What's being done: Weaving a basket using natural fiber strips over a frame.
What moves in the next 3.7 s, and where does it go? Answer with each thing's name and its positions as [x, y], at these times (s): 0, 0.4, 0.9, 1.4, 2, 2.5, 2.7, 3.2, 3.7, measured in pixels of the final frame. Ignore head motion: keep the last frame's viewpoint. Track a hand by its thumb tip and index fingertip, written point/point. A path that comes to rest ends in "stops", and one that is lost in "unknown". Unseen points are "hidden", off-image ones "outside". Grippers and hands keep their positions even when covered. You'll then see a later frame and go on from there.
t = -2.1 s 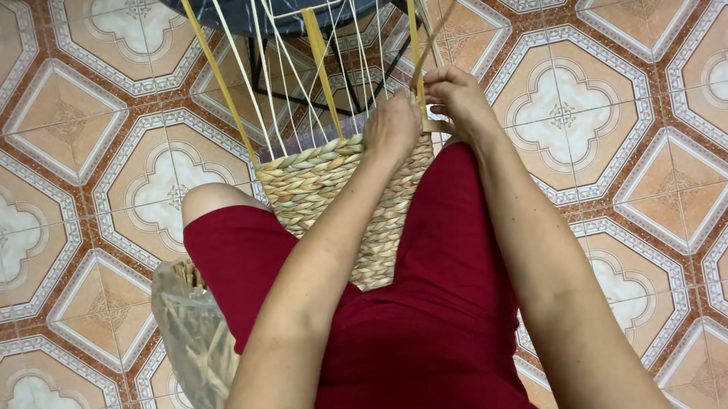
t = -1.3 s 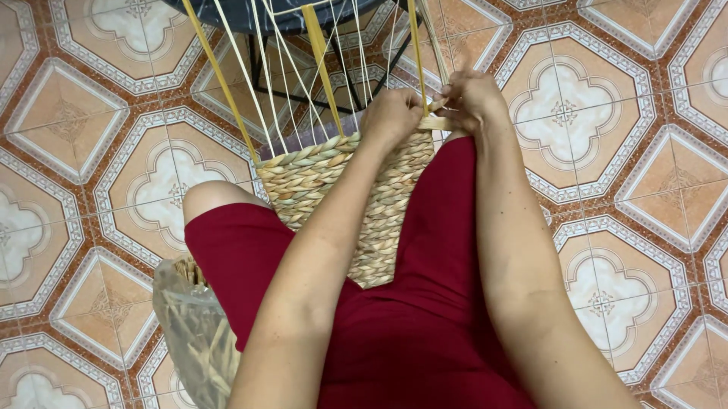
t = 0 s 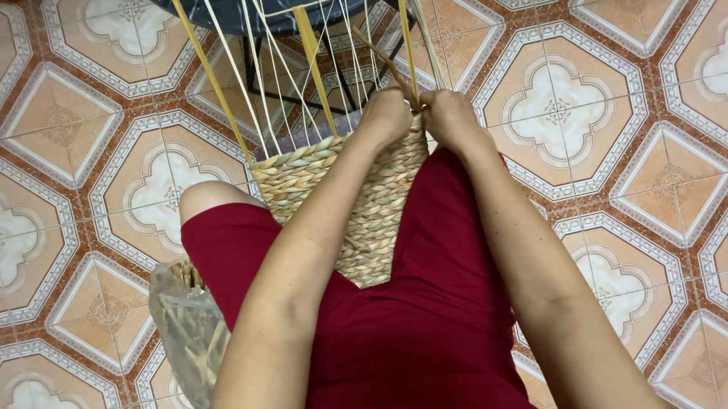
tan dried fiber strip: [384, 59] [384, 64] [351, 74] [359, 134] [345, 208] [325, 229] [323, 129] [321, 133] [303, 136]
left hand: [400, 109]/[410, 96] [393, 90]/[390, 87] [387, 126]/[368, 107] [384, 119]/[398, 115] [388, 120]/[386, 101] [401, 136]/[397, 122] [371, 112]/[375, 114] [361, 116]/[359, 117] [396, 123]/[388, 114]
right hand: [429, 111]/[414, 104] [414, 106]/[406, 89] [419, 115]/[406, 94] [404, 103]/[406, 98] [403, 107]/[398, 106] [414, 84]/[413, 80] [416, 95]/[417, 97] [412, 106]/[416, 104] [399, 94]/[403, 92]

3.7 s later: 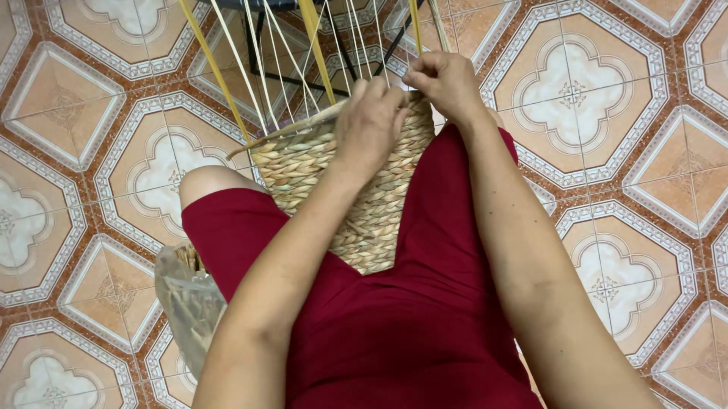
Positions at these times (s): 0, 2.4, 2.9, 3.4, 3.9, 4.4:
partly woven basket on wire frame: [330, 153] [332, 148] [337, 151] [337, 151] [337, 151] [353, 154]
scissors with gray and yellow handles: hidden hidden [454, 152] [444, 152] [441, 154] [433, 179]
tan dried fiber strip: [307, 123] [300, 99] [304, 96] stops
left hand: [403, 109]/[395, 100] [410, 101]/[403, 102] stops

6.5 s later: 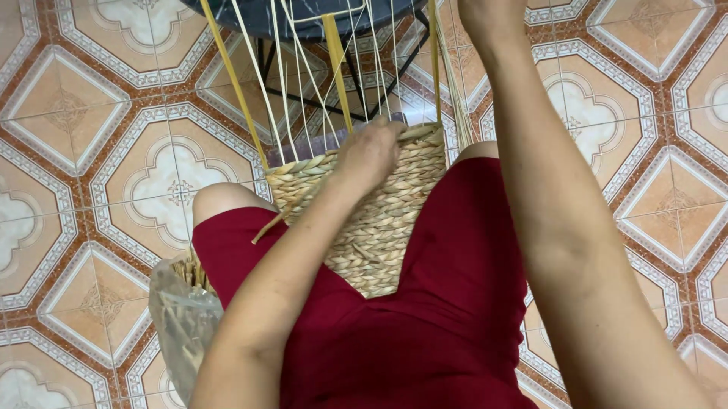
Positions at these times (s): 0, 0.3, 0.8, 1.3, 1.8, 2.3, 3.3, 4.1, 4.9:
partly woven basket on wire frame: [364, 195] [362, 183] [365, 184] [364, 185] [363, 185] [360, 183] [354, 186] [349, 187] [356, 187]
tan dried fiber strip: [313, 187] [377, 126] [371, 38] [345, 140] [297, 147] [290, 164] [317, 172] [324, 162] [342, 164]
left hand: [392, 145]/[399, 143] [375, 137]/[372, 129] [403, 107]/[407, 104] [373, 131]/[371, 124] [390, 136]/[386, 130] [390, 109]/[388, 112] [159, 218]/[155, 211] [237, 274]/[236, 272] [323, 145]/[328, 131]

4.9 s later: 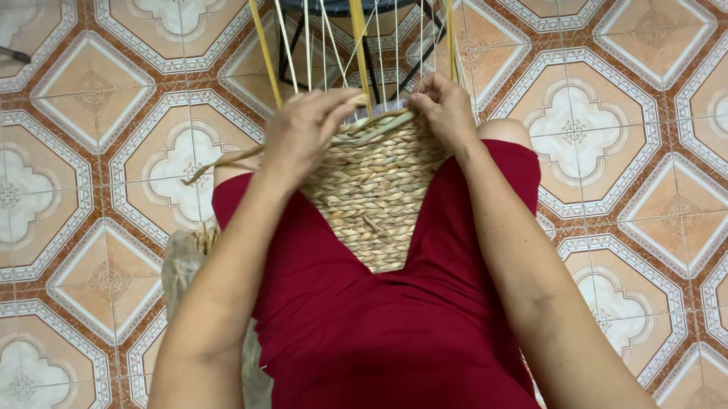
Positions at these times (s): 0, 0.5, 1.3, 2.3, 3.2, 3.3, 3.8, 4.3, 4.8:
partly woven basket on wire frame: [370, 161] [381, 161] [386, 168] [381, 160] [372, 156] stops
tan dried fiber strip: [358, 139] [324, 159] [317, 164] hidden hidden hidden hidden hidden hidden
golden dried fiber strip: [256, 151] [308, 141] [302, 139] [304, 144] [291, 121] [282, 115] [321, 76] [299, 134] [293, 138]
left hand: [345, 109]/[350, 98] [408, 105]/[404, 103] [398, 137]/[395, 112] [402, 95]/[401, 103] [370, 106]/[363, 95] [380, 97]/[366, 84] [376, 72]/[371, 86] [368, 103]/[359, 80] [359, 118]/[366, 106]
right hand: [415, 96]/[417, 95] [423, 111]/[428, 106] [407, 93]/[414, 91] [407, 94]/[405, 91] [387, 107]/[386, 97] [383, 105]/[387, 98] [396, 93]/[398, 90] [385, 106]/[385, 102] [386, 90]/[384, 85]

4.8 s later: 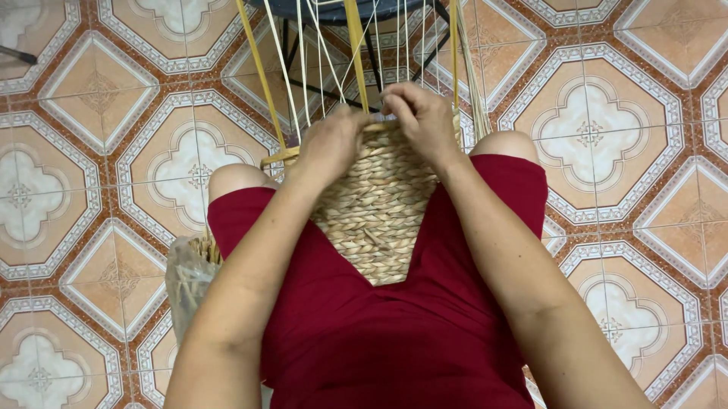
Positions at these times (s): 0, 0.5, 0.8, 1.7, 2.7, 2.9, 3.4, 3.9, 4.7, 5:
golden dried fiber strip: [290, 153] [294, 167] [355, 151] [295, 169] [316, 104] [368, 106] [255, 80] [244, 84] [274, 139] [276, 143]
left hand: [359, 131]/[366, 118] [374, 120]/[364, 115] [363, 94]/[343, 67] [362, 143]/[354, 125] [316, 83]/[336, 72] [333, 114]/[335, 87] [332, 136]/[323, 117] [316, 161]/[302, 154] [244, 242]/[241, 244] [239, 241]/[236, 246]
right hand: [386, 103]/[384, 98] [377, 107]/[380, 97] [372, 112]/[371, 112] [379, 105]/[374, 94] [352, 116]/[350, 116] [356, 121]/[349, 124] [348, 130]/[349, 123] [351, 116]/[355, 110] [358, 105]/[357, 106] [358, 110]/[358, 109]

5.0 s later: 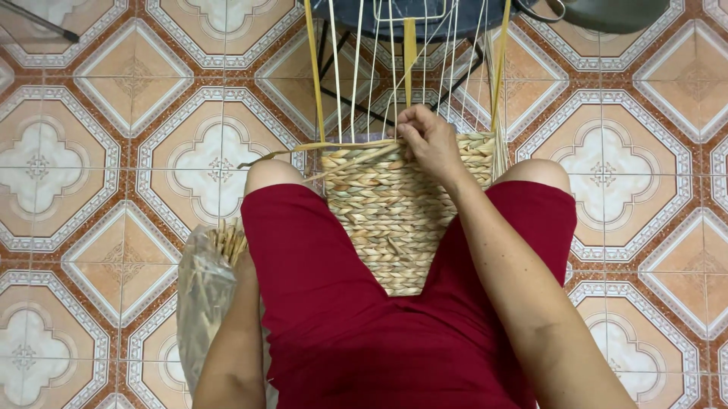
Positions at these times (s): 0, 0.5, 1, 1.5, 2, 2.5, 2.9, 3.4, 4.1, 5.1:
pale yellow dried fiber strip: hidden [203, 204] [279, 194] [294, 181] [285, 201] [279, 204] [378, 157] [371, 160] [299, 87] [288, 149]
left hand: [253, 238]/[248, 243] [168, 140]/[178, 135] [393, 140]/[395, 137] [401, 145]/[399, 138] [382, 164]/[381, 142] [384, 128]/[380, 130] [385, 136]/[388, 135] [369, 157]/[363, 131] [368, 133]/[366, 142] [362, 165]/[347, 144]
right hand: [401, 124]/[401, 123] [395, 133]/[394, 128] [415, 141]/[420, 135] [415, 155]/[419, 149] [398, 115]/[403, 116] [388, 131]/[391, 130] [395, 126]/[393, 124] [385, 130]/[385, 126] [375, 126]/[378, 127] [381, 119]/[380, 118]

